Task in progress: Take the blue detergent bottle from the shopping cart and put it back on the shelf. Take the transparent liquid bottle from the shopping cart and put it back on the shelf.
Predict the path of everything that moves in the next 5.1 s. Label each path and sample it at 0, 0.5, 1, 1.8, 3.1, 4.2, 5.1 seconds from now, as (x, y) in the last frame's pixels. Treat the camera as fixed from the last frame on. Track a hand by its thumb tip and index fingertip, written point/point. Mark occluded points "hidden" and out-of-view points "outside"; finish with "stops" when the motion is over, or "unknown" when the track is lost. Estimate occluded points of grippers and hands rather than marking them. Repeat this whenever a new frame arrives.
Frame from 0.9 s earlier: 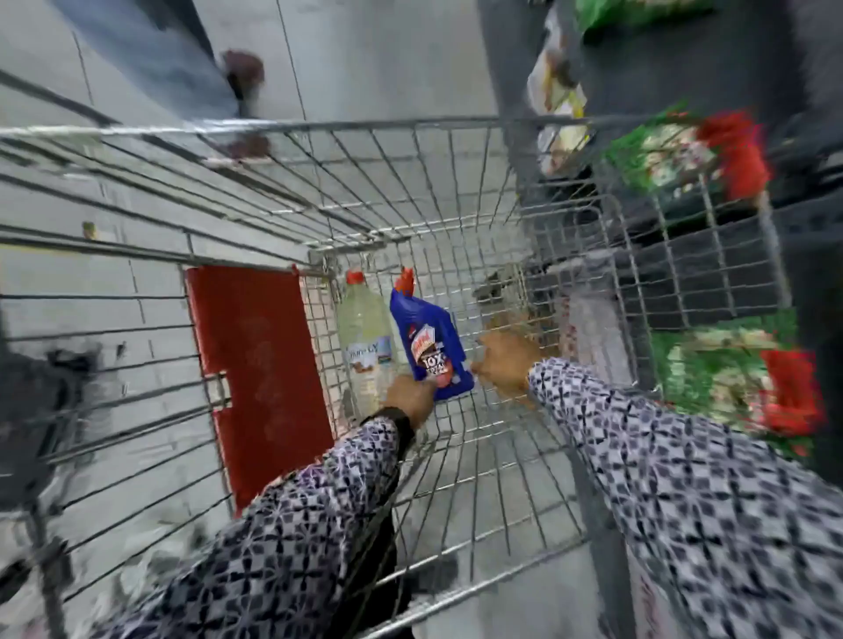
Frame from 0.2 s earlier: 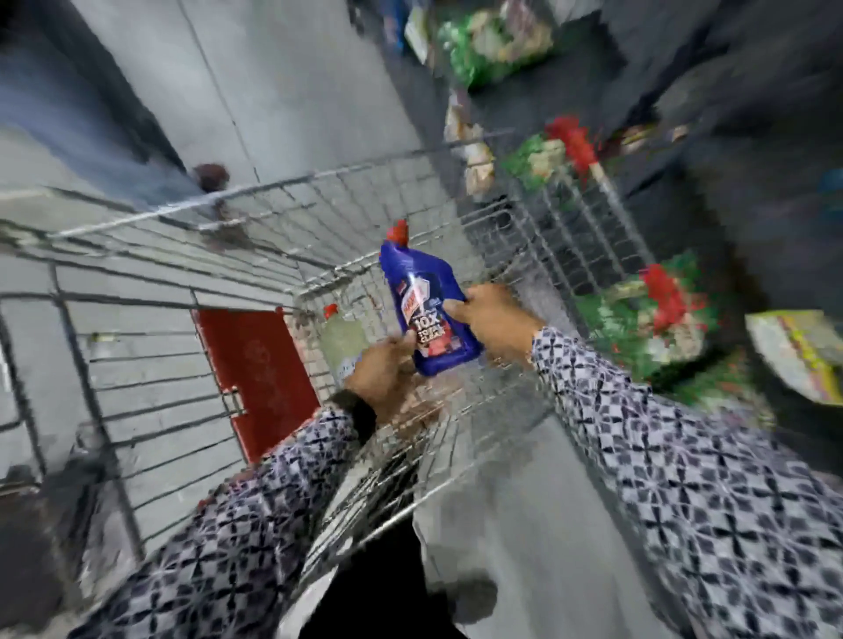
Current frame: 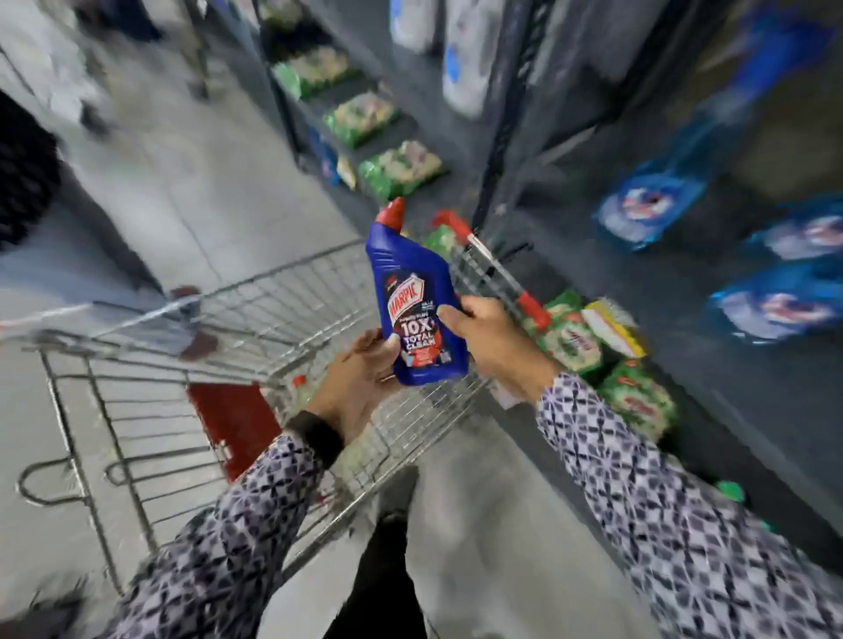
transparent liquid bleach bottle with red cap: (303, 398) hidden hidden hidden (316, 406) (408, 315) hidden

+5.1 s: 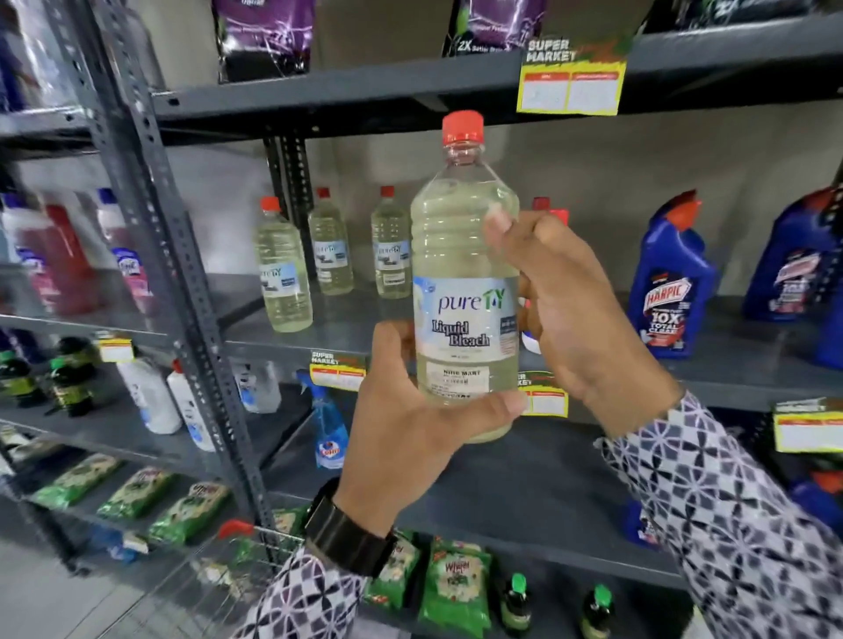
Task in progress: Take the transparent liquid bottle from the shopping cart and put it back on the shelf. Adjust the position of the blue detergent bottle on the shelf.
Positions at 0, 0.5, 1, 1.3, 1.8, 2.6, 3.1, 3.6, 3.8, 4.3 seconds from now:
transparent liquid bleach bottle with red cap: (465, 287) (366, 288) (361, 276) (366, 278) (359, 271) (354, 275) stops
left hand: (511, 409)/(441, 344) (394, 354)/(356, 316) (352, 323)/(339, 289) (339, 325)/(347, 307) (341, 320)/(342, 298) (338, 320)/(332, 285) (336, 322)/(331, 285) (340, 303)/(343, 283) (469, 323)/(479, 310) (648, 319)/(628, 298)
right hand: (490, 216)/(482, 230) (371, 259)/(379, 255) (356, 274)/(383, 253) (368, 339)/(384, 308) (363, 329)/(378, 298) (360, 325)/(377, 288) (360, 327)/(376, 294) (415, 331)/(422, 294) (532, 338)/(535, 304) (684, 339)/(691, 308)

